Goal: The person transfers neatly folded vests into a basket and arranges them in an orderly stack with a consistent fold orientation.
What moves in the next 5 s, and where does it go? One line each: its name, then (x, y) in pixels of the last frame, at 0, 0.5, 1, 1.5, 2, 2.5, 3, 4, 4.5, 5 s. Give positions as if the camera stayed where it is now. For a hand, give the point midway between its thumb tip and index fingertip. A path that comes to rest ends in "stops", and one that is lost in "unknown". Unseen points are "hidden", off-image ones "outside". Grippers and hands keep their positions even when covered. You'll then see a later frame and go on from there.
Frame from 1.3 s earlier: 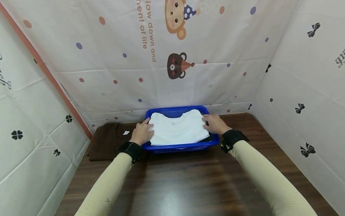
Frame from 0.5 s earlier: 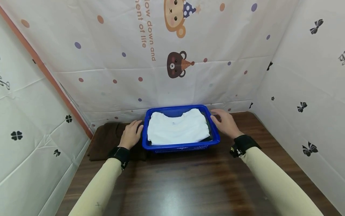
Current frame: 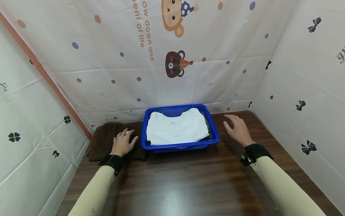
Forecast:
folded brown vest: (112, 142) (115, 142) (115, 142) (114, 146) (114, 152) (113, 163) (112, 170) (112, 187) stops
left hand: (135, 134) (133, 140) (133, 141) (132, 146) (131, 154) (130, 164) unknown
right hand: (227, 120) (229, 124) (228, 127) (228, 128) (228, 129) (228, 132) (228, 135) (230, 137) (233, 136) (233, 142)

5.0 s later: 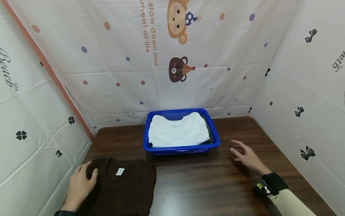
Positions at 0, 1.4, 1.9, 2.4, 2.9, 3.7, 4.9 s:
folded brown vest: (116, 187) (140, 190) (156, 190) (171, 189) (185, 188) (198, 187) (192, 188)
left hand: (92, 168) (113, 174) (127, 176) (139, 175) (153, 175) (167, 175) (161, 172)
right hand: (234, 145) (237, 153) (238, 155) (237, 157) (235, 158) (229, 162) (214, 173)

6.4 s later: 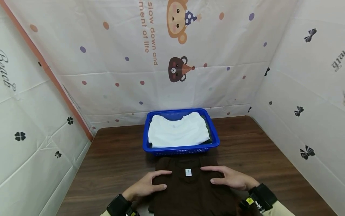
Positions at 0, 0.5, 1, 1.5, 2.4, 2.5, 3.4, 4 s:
folded brown vest: (191, 187) (190, 186) (190, 186) (191, 185) (193, 180) (193, 178) (185, 146) (181, 133)
left hand: (169, 181) (166, 179) (164, 179) (164, 178) (162, 171) (161, 169) (155, 140) (152, 127)
right hand: (207, 175) (209, 176) (211, 174) (214, 172) (221, 170) (221, 166) (212, 137) (209, 127)

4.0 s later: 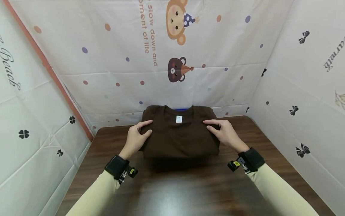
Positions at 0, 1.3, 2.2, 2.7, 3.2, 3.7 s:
folded brown vest: (180, 132) (178, 122) (179, 121) (178, 123) (178, 126) (178, 128)
left hand: (152, 126) (152, 118) (154, 117) (155, 120) (154, 123) (154, 125)
right hand: (207, 126) (203, 113) (201, 112) (200, 114) (200, 116) (201, 119)

